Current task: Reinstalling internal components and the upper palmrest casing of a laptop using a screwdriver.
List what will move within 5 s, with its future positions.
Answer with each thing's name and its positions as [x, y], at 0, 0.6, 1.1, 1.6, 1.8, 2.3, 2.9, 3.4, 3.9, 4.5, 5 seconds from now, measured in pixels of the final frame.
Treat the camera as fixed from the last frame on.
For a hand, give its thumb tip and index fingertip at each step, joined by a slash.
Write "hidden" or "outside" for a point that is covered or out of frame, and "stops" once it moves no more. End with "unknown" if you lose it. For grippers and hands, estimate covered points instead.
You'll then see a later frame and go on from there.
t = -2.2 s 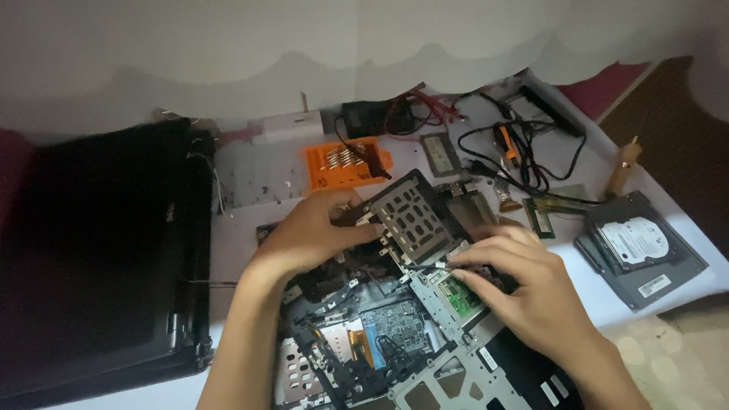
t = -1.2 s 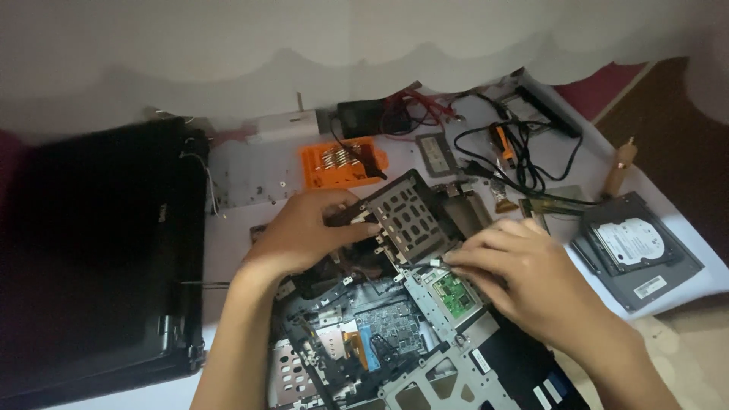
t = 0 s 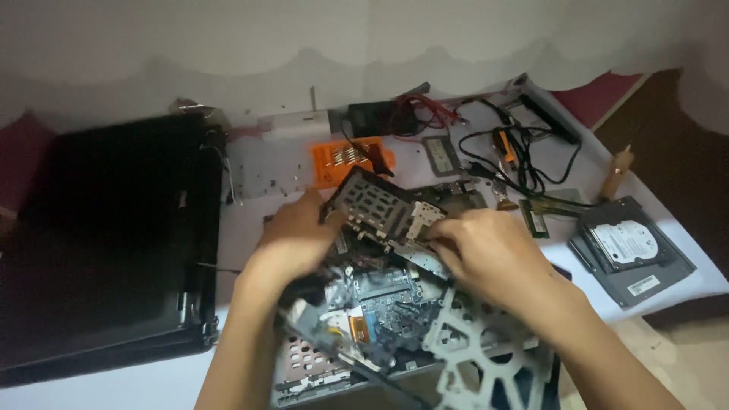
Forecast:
laptop palmrest casing with touchpad: [416, 313] [423, 335] [422, 331] [421, 332] [423, 331] [425, 335] [421, 330] [421, 331] [426, 336] [427, 336] [434, 344]
left hand: [355, 216]/[333, 216] [358, 279]/[356, 257] [384, 278]/[394, 273] [384, 280]/[396, 278] [389, 291]/[396, 284] [361, 308]/[367, 287] [357, 315]/[364, 291] [357, 324]/[363, 299] [382, 342]/[364, 307] [370, 335]/[366, 318] [388, 368]/[368, 304]
right hand: [443, 246]/[435, 239] [407, 269]/[399, 264] [412, 273]/[403, 269] [416, 277]/[405, 272] [426, 277]/[409, 276] [403, 293]/[390, 269] [393, 289]/[382, 284] [399, 289]/[373, 291] [387, 317]/[379, 303] [399, 296]/[375, 297] [432, 302]/[392, 297]

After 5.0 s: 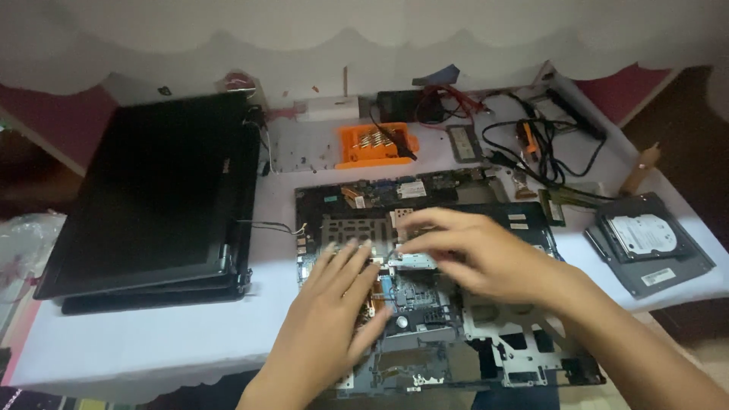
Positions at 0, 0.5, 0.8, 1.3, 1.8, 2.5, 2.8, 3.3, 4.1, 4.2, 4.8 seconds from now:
laptop palmrest casing with touchpad: [439, 296] [448, 302] [490, 276] [499, 230] [472, 260] [426, 248] [426, 248] [419, 255] [418, 258] stops
left hand: [396, 314]/[382, 259] outside/[362, 341] [308, 327]/[330, 275] [357, 186]/[349, 170] [352, 244]/[335, 209] [309, 237]/[305, 222] [312, 241]/[303, 221] [312, 253]/[291, 231] [308, 259]/[301, 248] [309, 259]/[305, 250] [402, 340]/[418, 306]
right hand: [439, 260]/[403, 253] [611, 363]/[571, 311] [644, 293]/[625, 260] [640, 149]/[634, 144] [576, 197]/[565, 191] [518, 195]/[519, 170] [515, 198]/[521, 167] [513, 209]/[519, 176] [503, 216]/[507, 204] [499, 213]/[519, 223] [508, 324]/[507, 269]

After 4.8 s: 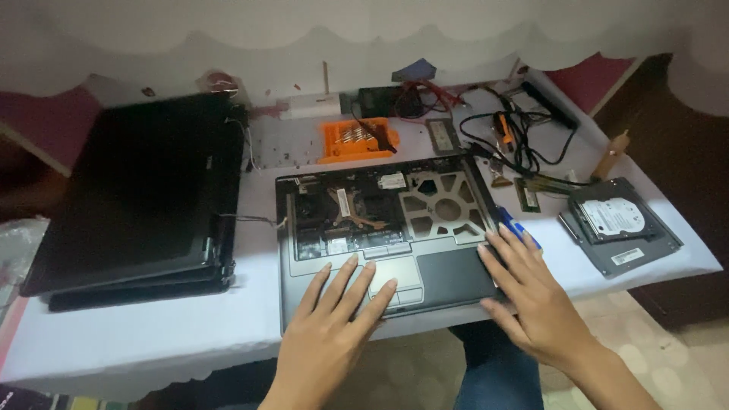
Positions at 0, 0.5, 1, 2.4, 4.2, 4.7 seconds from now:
laptop palmrest casing with touchpad: [390, 239] [392, 237] [403, 225] [406, 234] [466, 234] [350, 238]
laptop base with motherboard: [379, 235] [379, 235] [401, 214] [414, 275] [453, 269] hidden
left hand: [381, 317]/[394, 283] [381, 318]/[391, 282] [404, 261]/[423, 238] [285, 313]/[306, 282] [290, 302]/[279, 268] [401, 348]/[437, 276]
right hand: [482, 300]/[479, 247] [503, 297]/[493, 252] [517, 276]/[524, 236] [510, 277]/[521, 236] [558, 178]/[581, 207] [487, 322]/[561, 192]

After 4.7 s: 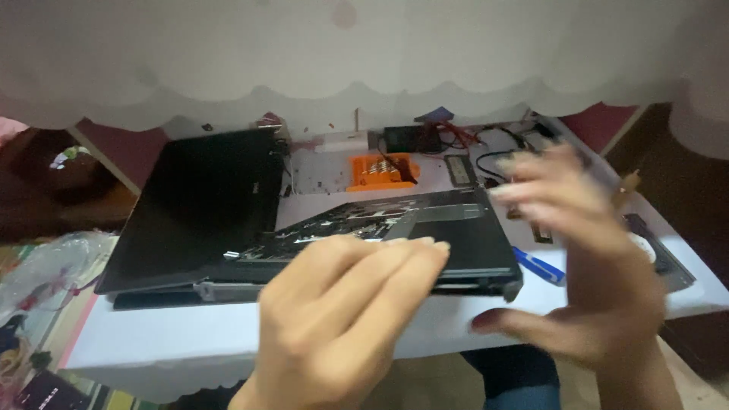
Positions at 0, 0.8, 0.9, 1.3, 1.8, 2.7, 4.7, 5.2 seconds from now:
laptop palmrest casing with touchpad: [382, 225] [460, 225] [458, 228] [456, 225] [458, 224] [452, 224] [400, 289] [394, 303]
laptop base with motherboard: [370, 241] [443, 251] [443, 254] [439, 248] [435, 247] [420, 249] [379, 300] [372, 305]
left hand: [410, 283]/[435, 255] [379, 287]/[373, 243] [383, 292]/[375, 246] [391, 287]/[382, 249] [404, 290]/[391, 248] [392, 296]/[377, 242] unknown
right hand: [479, 308]/[525, 208] [552, 274]/[572, 241] [556, 274]/[573, 242] [547, 294]/[563, 218] [475, 277]/[478, 239] [441, 280]/[450, 242] [382, 391]/[380, 373] [508, 277]/[514, 249]

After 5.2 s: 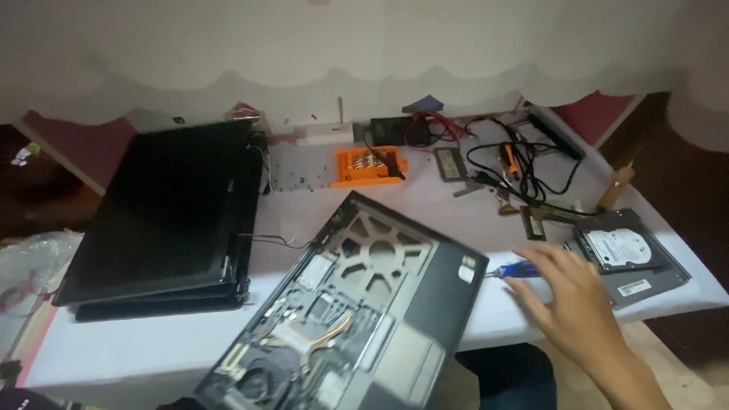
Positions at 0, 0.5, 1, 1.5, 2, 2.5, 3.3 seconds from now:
laptop palmrest casing with touchpad: [389, 308] [384, 318] [420, 296] [412, 289] stops
laptop base with motherboard: [365, 310] [359, 313] [401, 282] [394, 276] stops
blue-handled screwdriver: [513, 271] [553, 249] [557, 282] [534, 280] [523, 222] [520, 223] [522, 237]
right hand: [510, 282]/[515, 251] [541, 242]/[528, 240] [529, 283]/[529, 288] [518, 285]/[528, 274] [527, 238]/[523, 223] [524, 238]/[525, 223] [521, 242]/[525, 228]

